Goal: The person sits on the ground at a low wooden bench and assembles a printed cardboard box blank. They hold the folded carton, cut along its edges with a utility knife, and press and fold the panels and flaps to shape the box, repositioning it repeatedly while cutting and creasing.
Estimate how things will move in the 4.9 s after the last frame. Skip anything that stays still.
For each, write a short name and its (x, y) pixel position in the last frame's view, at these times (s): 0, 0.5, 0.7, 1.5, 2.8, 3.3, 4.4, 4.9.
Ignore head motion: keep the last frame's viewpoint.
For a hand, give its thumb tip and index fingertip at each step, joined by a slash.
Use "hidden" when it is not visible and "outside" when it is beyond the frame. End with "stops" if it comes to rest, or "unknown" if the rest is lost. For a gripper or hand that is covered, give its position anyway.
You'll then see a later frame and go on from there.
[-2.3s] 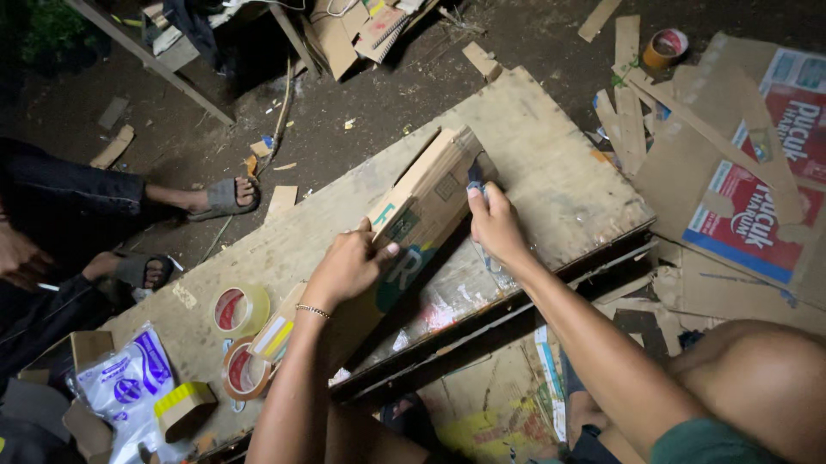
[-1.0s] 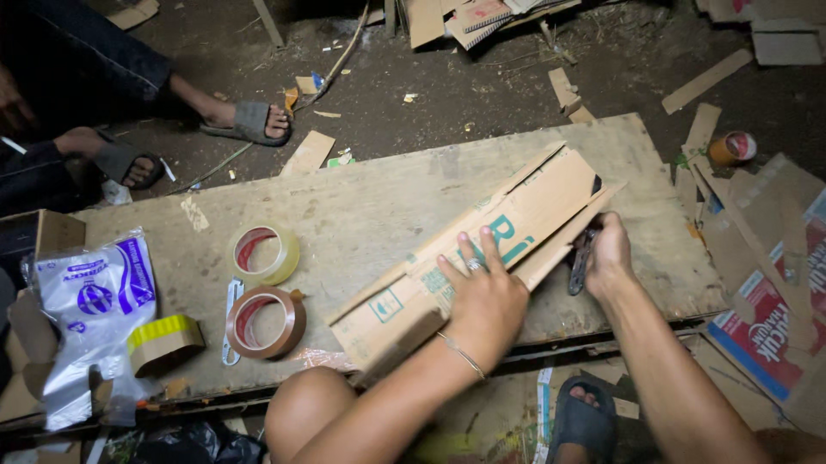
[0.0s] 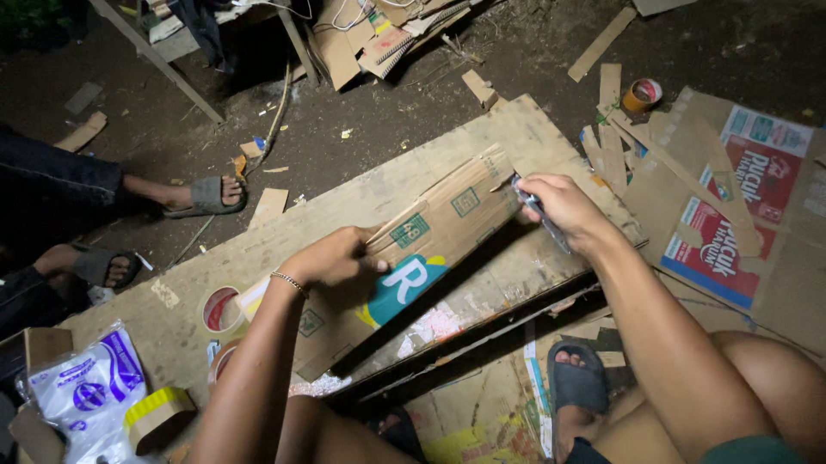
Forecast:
printed cardboard box: (387, 264) (385, 267) (387, 266) (409, 271) (404, 264) (394, 272) (427, 264) (415, 252)
large utility knife: (539, 210) (528, 205) (517, 234) (477, 261) (521, 235) (508, 261) stops
left hand: (389, 268)/(392, 247) (386, 263)/(390, 248) (389, 266)/(376, 262) (417, 272)/(401, 260) (402, 256)/(394, 258) (384, 255)/(387, 265) (379, 272)/(388, 266) (407, 260)/(405, 263)
right hand: (522, 182)/(518, 199) (516, 198)/(529, 206) (495, 200)/(494, 218) (470, 234)/(468, 250) (508, 251)/(535, 237) (410, 278)/(437, 242) (436, 249)/(446, 213) (426, 248)/(434, 210)

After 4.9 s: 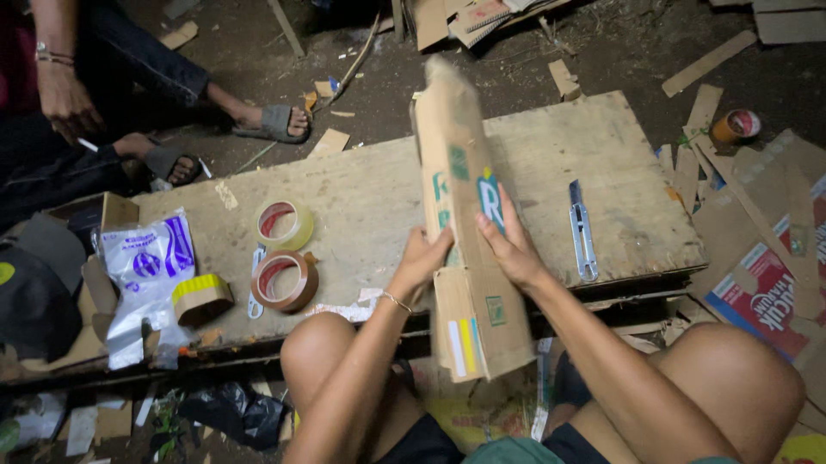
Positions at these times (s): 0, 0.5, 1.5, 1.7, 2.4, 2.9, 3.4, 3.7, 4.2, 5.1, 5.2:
printed cardboard box: (467, 219) (471, 219) (446, 253) (448, 264) (442, 262) (429, 259) (440, 263) (449, 262) (451, 260) (454, 269) (450, 267)
large utility knife: (582, 231) (582, 231) (582, 231) (582, 231) (582, 231) (493, 178) (369, 277) (366, 287) (365, 278) (362, 307) (349, 304)
left hand: (457, 225)/(451, 230) (468, 240)/(443, 182) (435, 292)/(441, 240) (426, 284)/(444, 248) (423, 279)/(439, 245) (432, 284)/(427, 256) (391, 332)/(355, 351) (402, 323)/(403, 318) (402, 329)/(413, 331) (380, 319)/(370, 319) (379, 317)/(372, 317)
right hand: (483, 216)/(497, 184) (481, 252)/(454, 238) (427, 322)/(414, 319) (427, 328)/(411, 330) (591, 233)/(604, 222) (527, 179)/(531, 185) (404, 307)/(381, 244) (411, 317)/(362, 254) (416, 309)/(372, 246) (407, 322)/(380, 252) (400, 312)/(376, 259)

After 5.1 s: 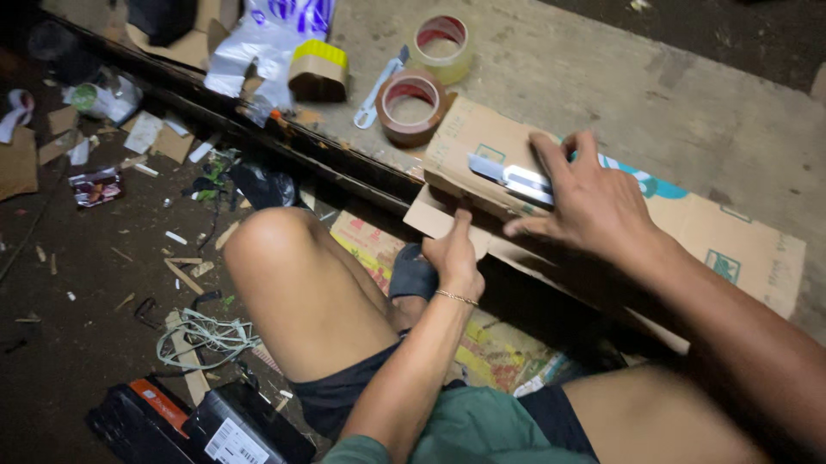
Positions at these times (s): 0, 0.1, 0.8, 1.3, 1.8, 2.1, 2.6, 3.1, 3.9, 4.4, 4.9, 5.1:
large utility knife: (523, 183) (522, 170) (439, 191) (431, 188) (422, 184) (423, 178) (422, 189) (419, 155) (495, 241) (461, 220) (448, 207) (444, 203)
left hand: (466, 210)/(452, 203) (466, 207)/(454, 203) (428, 200)/(440, 204) (428, 197)/(438, 209) (445, 226)/(437, 227) (449, 209)/(410, 199) (440, 218)/(438, 201) (456, 200)/(414, 186) (459, 192)/(441, 205) (457, 192)/(388, 190) (429, 207)/(424, 206) (438, 203)/(446, 201)
right hand: (515, 231)/(539, 141) (520, 217)/(534, 145) (476, 210)/(465, 187) (456, 189)/(465, 187) (460, 185)/(441, 171) (463, 172)/(445, 158) (455, 179)/(441, 167) (457, 147)/(447, 131) (543, 263)/(523, 232) (507, 253)/(483, 212) (496, 232)/(474, 195) (490, 226)/(468, 189)

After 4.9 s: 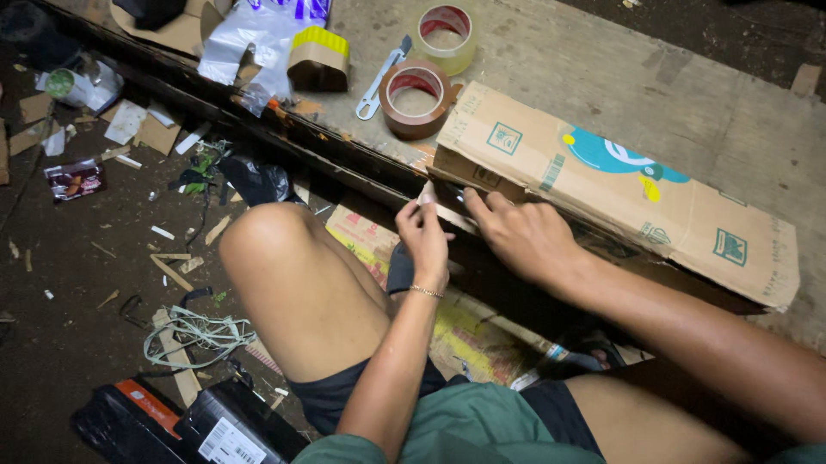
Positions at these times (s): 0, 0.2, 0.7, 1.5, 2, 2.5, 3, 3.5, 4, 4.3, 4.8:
printed cardboard box: (609, 193) (612, 190) (607, 196) (611, 199) (607, 201) (603, 205) (599, 211) (601, 214) (646, 234) stops
large utility knife: (463, 198) (461, 195) (460, 195) (457, 195) (505, 229) (540, 252) (540, 259) (572, 285) (643, 317) (638, 311) (646, 311)
long cardboard strip: hidden hidden hidden hidden hidden (536, 273) (535, 282) (544, 284) (443, 234) (421, 254) (526, 301)
left hand: (426, 200)/(421, 199) (436, 196)/(443, 194) (420, 189)/(444, 205) (417, 186)/(431, 200) (417, 192)/(430, 202) (421, 196)/(405, 195) (477, 234)/(472, 234) (470, 233)/(467, 231) (432, 223)/(431, 221) (417, 239)/(406, 236) (620, 356)/(568, 295)
right hand: (497, 225)/(475, 188) (491, 219)/(469, 182) (467, 208)/(452, 178) (486, 219)/(470, 189) (540, 249)/(506, 217) (578, 276)/(538, 242) (581, 289)/(543, 251) (618, 323)/(575, 275) (681, 352)/(634, 301) (680, 342)/(633, 296) (697, 341)/(646, 295)

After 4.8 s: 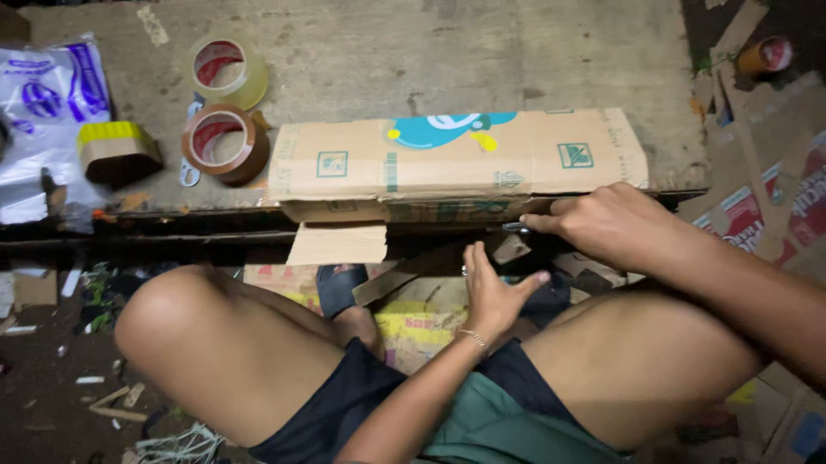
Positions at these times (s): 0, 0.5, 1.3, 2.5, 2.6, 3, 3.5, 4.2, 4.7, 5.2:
printed cardboard box: (458, 161) (458, 161) (458, 161) (472, 160) (469, 156) (469, 149) (456, 120) (424, 90) (406, 82) (420, 95)
large utility knife: (519, 227) (545, 225) (542, 124) (655, 74) (650, 75) (667, 76) stops
short cardboard piece: (511, 247) (539, 258) (518, 290) (450, 341) stops
left hand: (541, 271)/(478, 240) (516, 256)/(524, 259) (500, 254)/(493, 261) (427, 206)/(457, 114) (423, 197)/(449, 128) (428, 173)/(449, 138) (433, 125)/(438, 108) (386, 84)/(381, 63) (375, 102)/(378, 66) (410, 111)/(397, 74)
right hand: (576, 229)/(520, 211) (598, 233)/(543, 209) (573, 147)/(560, 122) (668, 92)/(670, 76) (661, 93)/(662, 77) (672, 226)/(663, 224) (433, 136)/(484, 143) (452, 97)/(450, 61) (421, 113)/(437, 62) (440, 109)/(448, 66)

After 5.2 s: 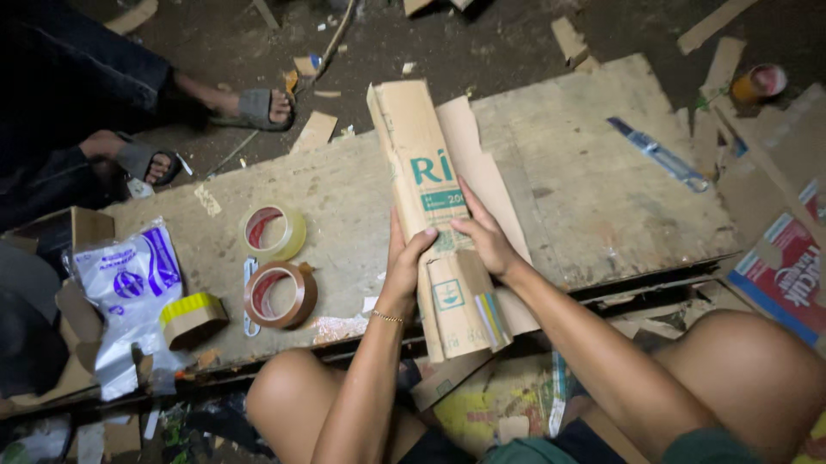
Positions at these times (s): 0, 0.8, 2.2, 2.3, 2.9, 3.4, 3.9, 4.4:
printed cardboard box: (439, 222) (473, 207) (390, 165) (415, 152) (450, 224) (451, 252) (447, 250) (444, 246)
left hand: (431, 233)/(413, 198) (480, 189)/(453, 185) (414, 249)/(418, 230) (445, 294)/(432, 259) (429, 259)/(430, 172) (455, 289)/(447, 208) (456, 295)/(448, 209) (455, 289)/(475, 226)
right hand: (457, 221)/(456, 179) (505, 180)/(493, 198) (470, 270)/(486, 159) (479, 255)/(488, 120) (462, 246)/(449, 212) (548, 246)/(521, 189) (555, 262)/(530, 206) (569, 242)/(534, 231)

